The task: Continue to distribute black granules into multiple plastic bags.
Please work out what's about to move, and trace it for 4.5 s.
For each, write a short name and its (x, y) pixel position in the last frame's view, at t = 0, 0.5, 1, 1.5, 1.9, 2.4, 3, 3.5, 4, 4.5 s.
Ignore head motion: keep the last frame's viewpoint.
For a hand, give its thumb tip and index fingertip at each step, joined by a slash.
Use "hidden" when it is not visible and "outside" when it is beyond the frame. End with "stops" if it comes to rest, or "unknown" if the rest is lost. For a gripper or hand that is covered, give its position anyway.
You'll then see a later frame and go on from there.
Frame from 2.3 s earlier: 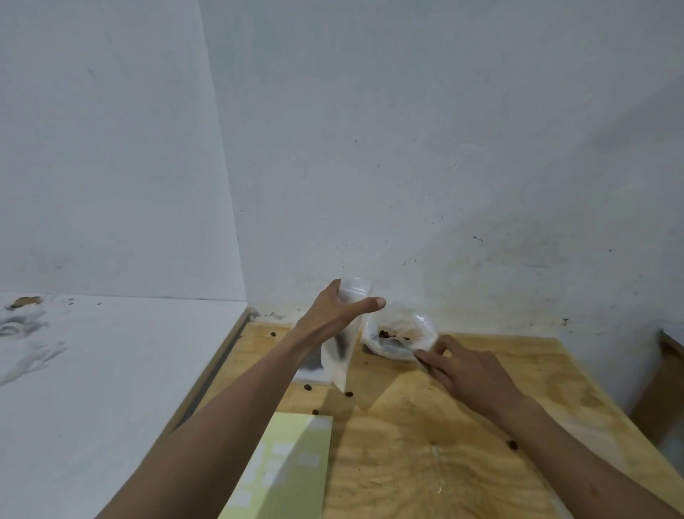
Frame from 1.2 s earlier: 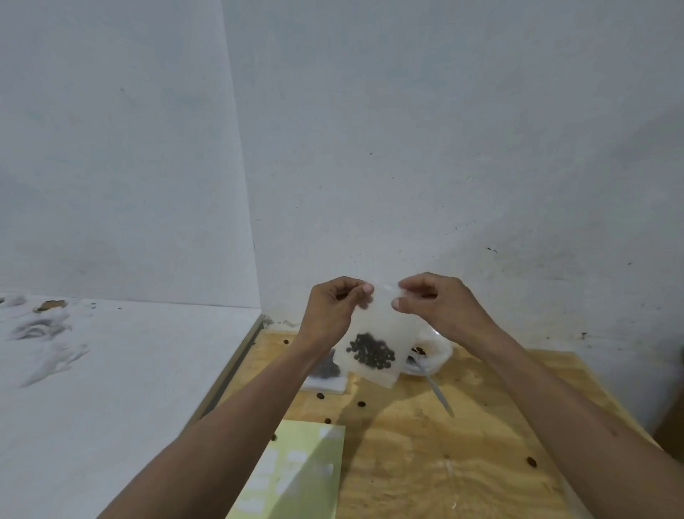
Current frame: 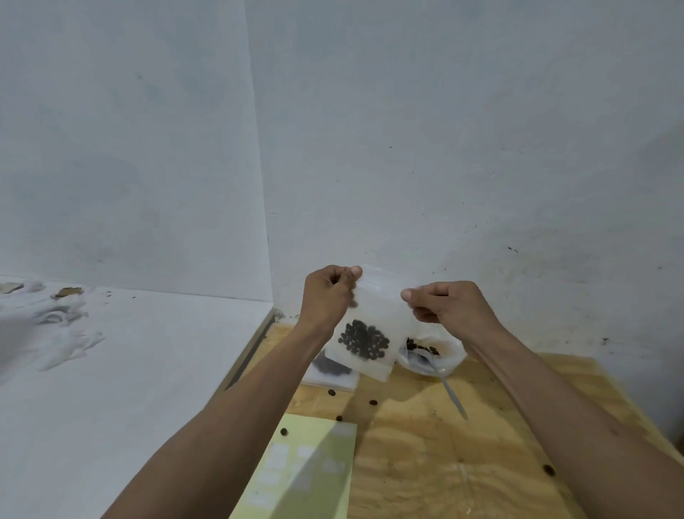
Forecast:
clear zip bag of black granules: (372, 324) (346, 340) (333, 349) stops
clear zip bag: hidden (605, 470) (605, 470) (605, 470) (605, 470) (605, 470) (633, 506) (531, 338) (454, 327) (440, 343)
left hand: (358, 267)/(359, 283) (330, 328)/(319, 329) (322, 344)/(320, 340) (322, 339)/(318, 340) (325, 330)/(313, 323) (491, 346)/(487, 337) (589, 449)/(581, 437) (535, 303)/(543, 301) (474, 311)/(457, 305) (437, 324)/(441, 331)
right hand: (405, 291)/(409, 301) (367, 341)/(368, 343) (352, 356)/(357, 370) (348, 342)/(358, 359) (362, 335)/(373, 346) (533, 377)/(550, 390) (653, 496)/(665, 496) (584, 291)/(572, 326) (461, 292)/(462, 309) (458, 316)/(456, 329)

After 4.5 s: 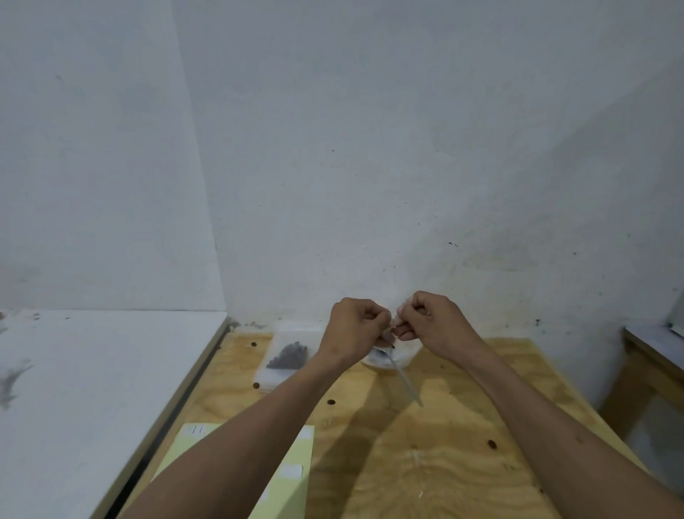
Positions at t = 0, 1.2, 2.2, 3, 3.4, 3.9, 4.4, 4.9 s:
clear zip bag: (389, 337) (381, 313) (386, 326) (349, 374) (341, 371) (351, 358) (370, 351) (347, 359)
metal spoon: (402, 376) (402, 376) (402, 376) (401, 374) (415, 328) (419, 331) (424, 346) (416, 348)
plastic-lined clear bowl: (389, 349) (389, 349) (389, 349) (389, 349) (389, 349) (400, 336) (411, 333) (397, 332)
left hand: (383, 319)/(388, 325) (401, 341)/(384, 279) (405, 348)/(388, 303) (397, 334)/(386, 337) (385, 328)/(368, 341) (388, 318)/(374, 334) (425, 319)/(409, 322) (398, 323)/(380, 333)
right hand: (403, 309)/(401, 322) (399, 308)/(393, 300) (373, 327)/(401, 337) (414, 388)/(388, 360) (432, 326)/(425, 330) (436, 331)/(436, 336) (442, 334)/(440, 356) (445, 350)/(432, 363)

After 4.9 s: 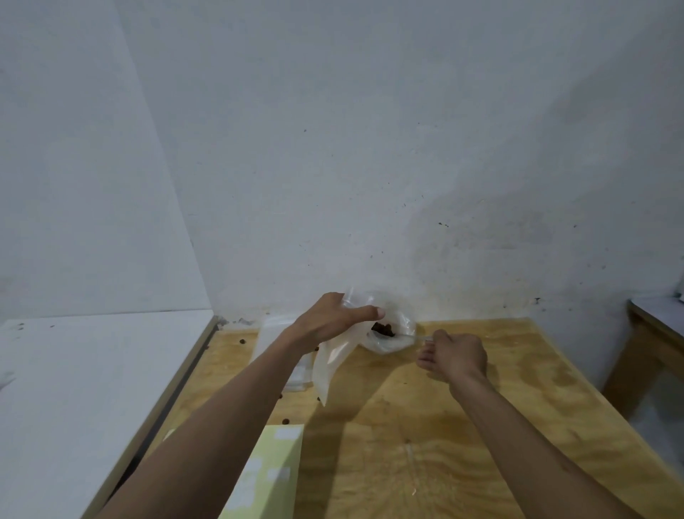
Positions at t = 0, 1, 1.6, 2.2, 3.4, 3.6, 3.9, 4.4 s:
clear zip bag: (335, 353) (331, 370) (323, 365) (351, 338) (324, 379) stops
metal spoon: (408, 336) (396, 287) (400, 325) (415, 334) (415, 329) (418, 330) (421, 315) (421, 298)
plastic-lined clear bowl: (385, 323) (375, 323) (375, 323) (399, 320) (400, 331) stops
left hand: (384, 314)/(367, 324) (380, 337)/(349, 307) (376, 328)/(358, 327) (406, 308)/(390, 298) (385, 358)/(369, 353) (384, 352)/(368, 340) (378, 349)/(358, 313) (382, 353)/(359, 324)
right hand: (438, 337)/(425, 351) (424, 265)/(425, 289) (419, 318)/(417, 319) (444, 324)/(443, 339) (451, 328)/(439, 342) (458, 325)/(448, 345) (464, 308)/(458, 324) (444, 282)/(457, 307)

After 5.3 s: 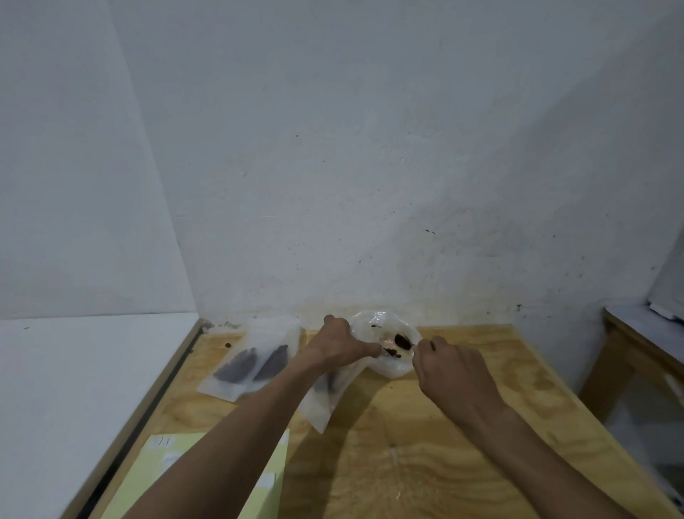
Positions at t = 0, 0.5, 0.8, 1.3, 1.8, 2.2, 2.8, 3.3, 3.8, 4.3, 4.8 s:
clear zip bag: (331, 383) (351, 349) (352, 355) (335, 367) (333, 372) (327, 373) (324, 383) (326, 369) (348, 363) (342, 355) (326, 366)
metal spoon: (413, 346) (421, 356) (422, 360) (419, 354) (423, 348) (408, 313) (411, 338) (409, 339) (410, 360) (404, 358) (406, 340)
plastic-lined clear bowl: (389, 342) (407, 339) (405, 341) (396, 345) (386, 340) (385, 344) (385, 344) (388, 332) (401, 334) (389, 327) (372, 328)
left hand: (380, 352)/(355, 342) (408, 339)/(391, 320) (407, 339)/(392, 309) (385, 347)/(373, 319) (377, 345)/(364, 334) (372, 346)/(347, 308) (384, 354)/(367, 336) (377, 344)/(364, 340) (408, 340)/(392, 323) (391, 324)/(379, 325) (373, 336)/(366, 329)
right hand: (439, 375)/(436, 372) (437, 356)/(434, 366) (440, 365)/(434, 372) (442, 363)/(439, 365) (456, 361)/(452, 364) (444, 305)/(450, 317) (429, 332)/(435, 353) (429, 341)/(430, 356) (428, 360)/(429, 379) (423, 370)/(413, 380) (433, 351)/(426, 359)

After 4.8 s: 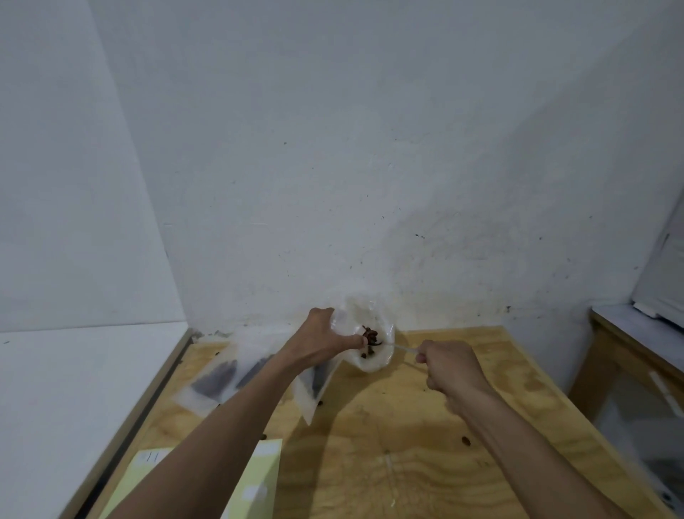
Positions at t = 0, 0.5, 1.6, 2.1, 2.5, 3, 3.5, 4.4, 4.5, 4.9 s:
clear zip bag: (318, 373) (315, 382) (331, 360) (336, 349) (316, 365) (312, 379) (311, 382) (312, 377) (311, 374) (325, 362)
metal spoon: (398, 346) (394, 318) (393, 357) (388, 362) (393, 345) (402, 322) (395, 308) (383, 353) (388, 349) (399, 328)
plastic-lined clear bowl: (363, 334) (366, 339) (382, 335) (381, 334) (362, 331) (363, 343) (363, 343) (367, 332) (362, 331) (369, 320)
left hand: (365, 342)/(358, 335) (367, 354)/(351, 330) (381, 331)/(370, 327) (396, 329)/(379, 317) (368, 333)/(351, 332) (363, 350)/(355, 338) (365, 358)/(353, 345) (366, 354)/(355, 342) (360, 346)/(351, 339) (358, 319)/(338, 331)
right hand: (425, 355)/(418, 364) (428, 314)/(428, 326) (412, 356)/(410, 377) (408, 368)/(398, 372) (423, 342)/(413, 356) (440, 312)/(432, 329) (422, 294)/(431, 319) (404, 355)/(396, 364) (411, 354)/(403, 362) (434, 321)/(423, 335)

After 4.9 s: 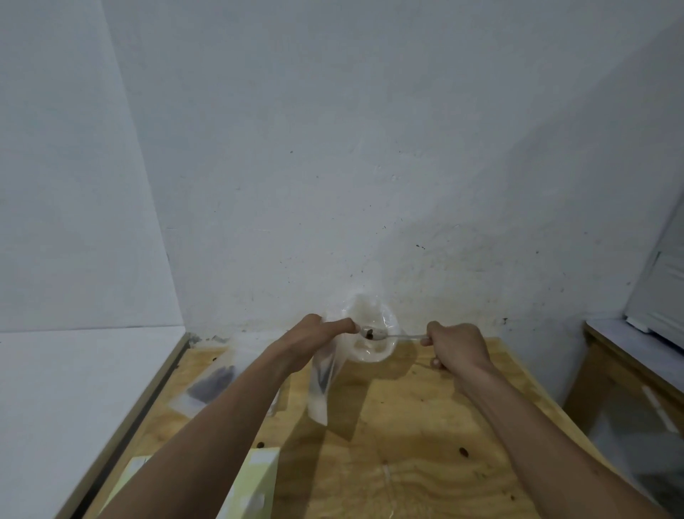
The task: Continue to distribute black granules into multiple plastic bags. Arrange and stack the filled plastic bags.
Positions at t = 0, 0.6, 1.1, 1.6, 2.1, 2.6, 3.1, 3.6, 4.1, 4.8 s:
clear zip bag: (325, 370) (319, 371) (326, 375) (352, 362) (349, 368) (351, 366) (328, 360) (303, 360) (263, 349) (246, 321)
metal spoon: (400, 337) (402, 322) (384, 303) (468, 387) (470, 405) hidden hidden hidden hidden (441, 393)
left hand: (359, 327)/(338, 340) (353, 329)/(345, 332) (364, 338)/(358, 341) (379, 317)/(363, 321) (379, 322)/(366, 332) (390, 304)/(354, 304) (316, 303)/(319, 305) (302, 295)/(303, 303) (246, 294)/(250, 298) (215, 276)/(212, 289)
right hand: (434, 331)/(423, 345) (443, 307)/(434, 324) (412, 288)/(413, 312) (467, 402)/(469, 397) (478, 429)/(470, 405) (370, 381)/(376, 354) (351, 341)/(353, 331) (311, 307)/(314, 311) (295, 309)/(298, 320) (257, 315)/(258, 326)

